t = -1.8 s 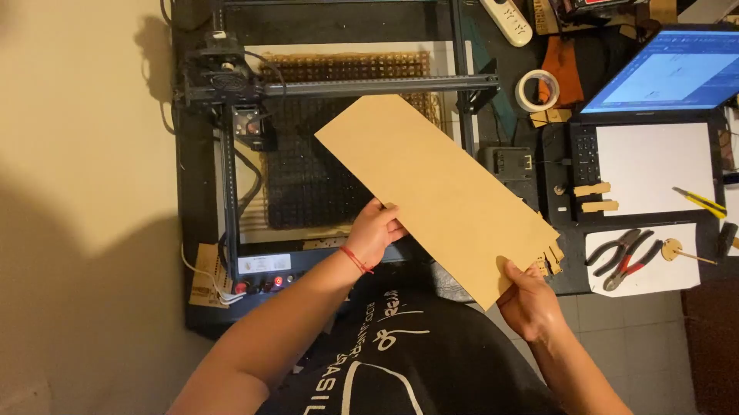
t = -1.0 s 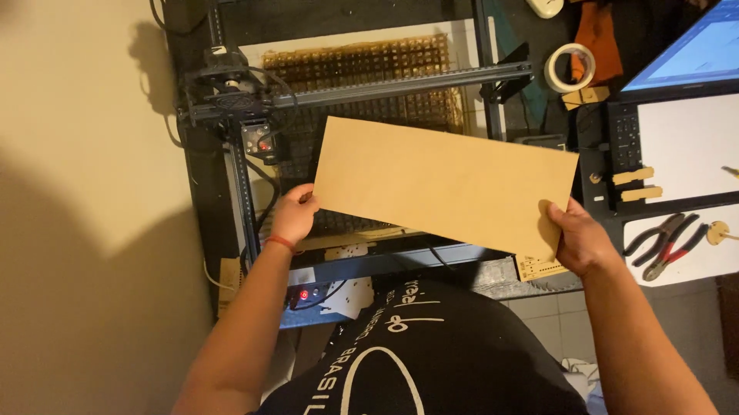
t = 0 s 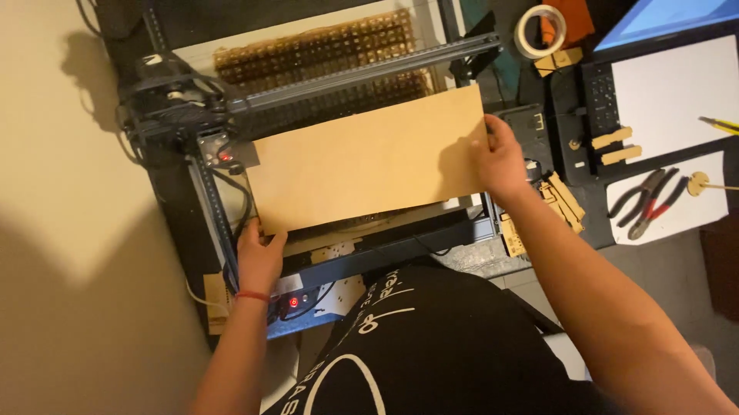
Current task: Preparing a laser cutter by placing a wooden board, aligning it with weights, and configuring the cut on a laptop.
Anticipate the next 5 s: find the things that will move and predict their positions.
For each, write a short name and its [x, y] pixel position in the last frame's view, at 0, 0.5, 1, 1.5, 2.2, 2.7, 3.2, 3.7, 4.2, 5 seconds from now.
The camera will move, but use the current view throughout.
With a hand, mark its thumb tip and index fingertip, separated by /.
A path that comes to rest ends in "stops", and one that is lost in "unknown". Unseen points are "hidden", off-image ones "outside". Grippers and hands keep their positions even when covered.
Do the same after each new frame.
light brown MDF board: [367, 160] [343, 162] [342, 158] [357, 148] [362, 146] stops
black battery pack weight: [525, 130] [525, 130] [525, 130] [525, 130] [525, 130] [511, 124] [508, 123] [485, 125] [373, 140] [377, 139]
left hand: [284, 225]/[256, 216] [287, 228]/[253, 219] [301, 216]/[272, 200] [296, 211]/[278, 197] [291, 219]/[285, 193] [292, 218]/[294, 189] [355, 178]/[353, 153] [349, 177]/[352, 156] [359, 187]/[350, 150] [308, 213]/[301, 186]
right hand: [479, 143]/[490, 118] [430, 169]/[444, 130] [414, 196]/[422, 162] [518, 153]/[511, 132] [522, 151]/[518, 125] [509, 153]/[508, 104] [521, 144]/[508, 106] [461, 154]/[503, 80] [347, 146]/[377, 114] [485, 132]/[483, 135]

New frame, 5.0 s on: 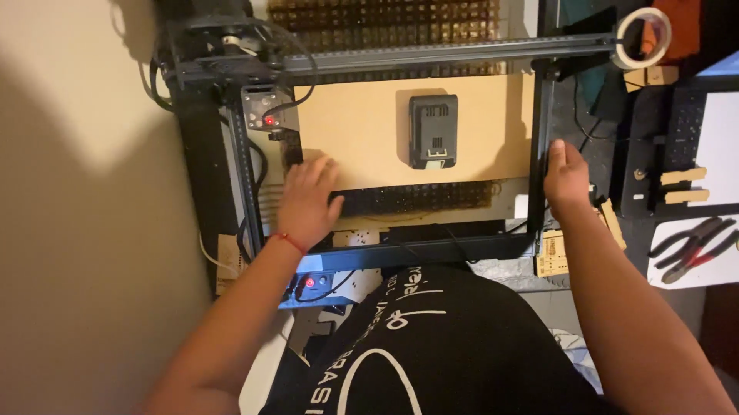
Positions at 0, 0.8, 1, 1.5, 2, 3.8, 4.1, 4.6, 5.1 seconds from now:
light brown MDF board: [418, 131] [420, 130] [419, 130] [416, 132] [418, 130] [435, 136] [435, 136] [416, 131] [413, 132]
left hand: [342, 197]/[339, 166] [403, 185]/[409, 139] [402, 183]/[408, 140] [399, 186]/[405, 141] [408, 177]/[407, 131] [410, 397]/[394, 379] [519, 357]/[463, 349] [317, 211]/[318, 193] [308, 202]/[313, 188]
right hand: [552, 146]/[545, 147] [521, 159]/[537, 149] [523, 162]/[540, 150] [522, 163]/[537, 151] [523, 161]/[534, 154] [535, 161]/[555, 140] [539, 251]/[551, 227] [567, 321]/[561, 305] [569, 379]/[565, 373]

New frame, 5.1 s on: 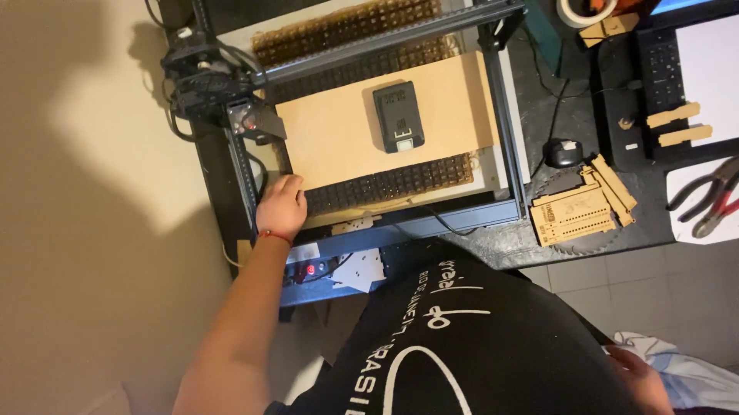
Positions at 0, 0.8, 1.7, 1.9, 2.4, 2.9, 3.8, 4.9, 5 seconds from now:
light brown MDF board: [387, 122] [389, 120] [382, 126] [382, 124] [395, 121] [402, 119] [399, 117] [394, 127] [395, 127]
black battery pack weight: [398, 118] [398, 118] [398, 118] [398, 118] [398, 118] [398, 118] [400, 106] [401, 3] [401, 3]
left hand: [298, 194]/[302, 183] [290, 193]/[288, 174] [294, 185]/[287, 173] [292, 186]/[285, 174] [289, 185]/[285, 173] [302, 182]/[296, 171] [423, 135]/[384, 90] [399, 128]/[381, 88] [403, 150]/[386, 93]
right hand: [608, 358]/[606, 354] [607, 329]/[607, 319] [490, 153]/[517, 126] [497, 154]/[536, 127] [509, 156]/[547, 123] [504, 158]/[538, 124] [500, 160]/[510, 147] stops

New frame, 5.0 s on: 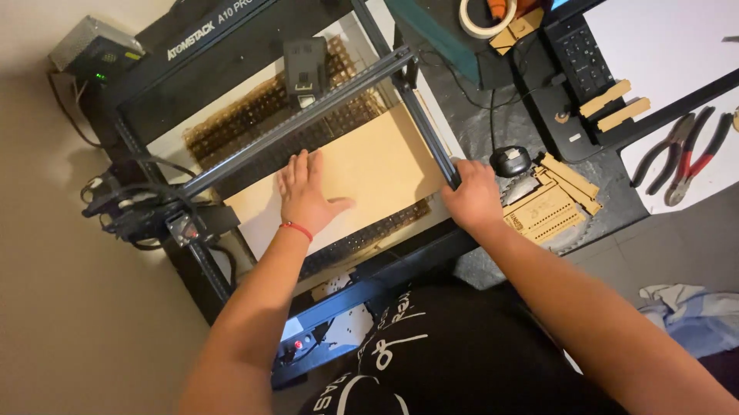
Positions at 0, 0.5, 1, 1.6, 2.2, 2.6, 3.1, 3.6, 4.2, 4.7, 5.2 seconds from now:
light brown MDF board: [337, 184] [346, 205] [352, 201] [328, 203] [304, 224] [240, 179] [375, 142] [418, 197] [358, 194] [325, 189] [340, 177]
left hand: [351, 204]/[319, 155] [338, 213]/[321, 162] [327, 169]/[324, 178] [300, 180]/[291, 192] [236, 261]/[224, 278] [161, 290]/[190, 299] [350, 287]/[356, 277] [293, 269]/[299, 267] [267, 264]/[256, 251] [264, 261]/[245, 253] [274, 260]/[261, 247]
right hand: [447, 187]/[456, 171] [442, 179]/[457, 164] [446, 178]/[462, 162] [441, 176]/[459, 161] [452, 165]/[460, 146] [437, 239]/[415, 217] [535, 196]/[541, 197] [509, 170]/[549, 197] [423, 167]/[427, 168] [395, 174]/[401, 127] [404, 219]/[394, 187]

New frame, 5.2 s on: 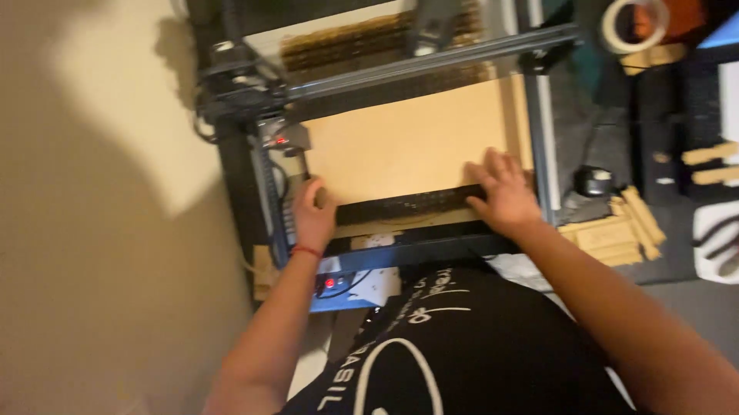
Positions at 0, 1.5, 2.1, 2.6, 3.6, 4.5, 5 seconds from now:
light brown MDF board: [416, 141] [413, 142] [413, 141] [402, 147] stops
left hand: [329, 196]/[321, 180] [313, 196]/[300, 174] [318, 191]/[304, 172] [255, 228]/[254, 203] [272, 287]/[283, 282] [272, 297]/[287, 287] [273, 301]/[289, 288]
right hand: [470, 202]/[471, 167] [473, 210]/[466, 173] [473, 210]/[464, 177] [477, 205]/[466, 175] [271, 148]/[281, 118] [276, 146]/[295, 118] [268, 154]/[283, 124]

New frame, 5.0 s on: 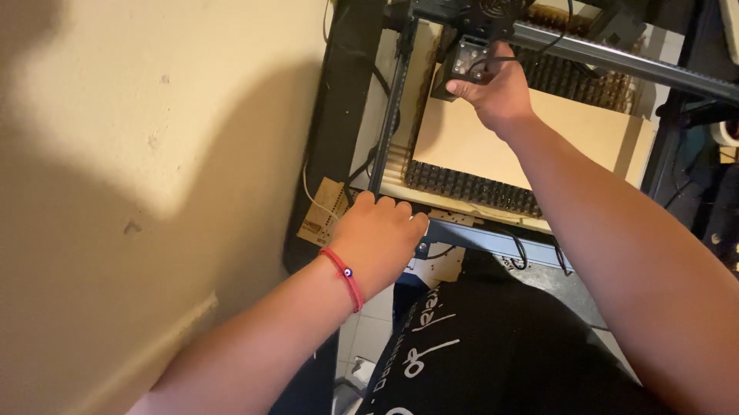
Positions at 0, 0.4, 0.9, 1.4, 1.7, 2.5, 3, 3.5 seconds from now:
laser head module: [468, 62] [472, 49] [473, 54] [463, 89] [454, 121] [452, 147] [452, 147] hidden
left hand: [393, 240]/[410, 232] [394, 241]/[411, 229] [397, 237]/[409, 232] [399, 231]/[407, 233] [393, 234]/[402, 233] [409, 231]/[392, 240] [486, 220]/[480, 200] [526, 202]/[520, 177]
right hand: [445, 82]/[473, 59] [451, 70]/[478, 44] [450, 75]/[483, 38] [445, 112]/[472, 82] [438, 147]/[465, 125] [486, 205]/[491, 169] [651, 362]/[666, 393] outside

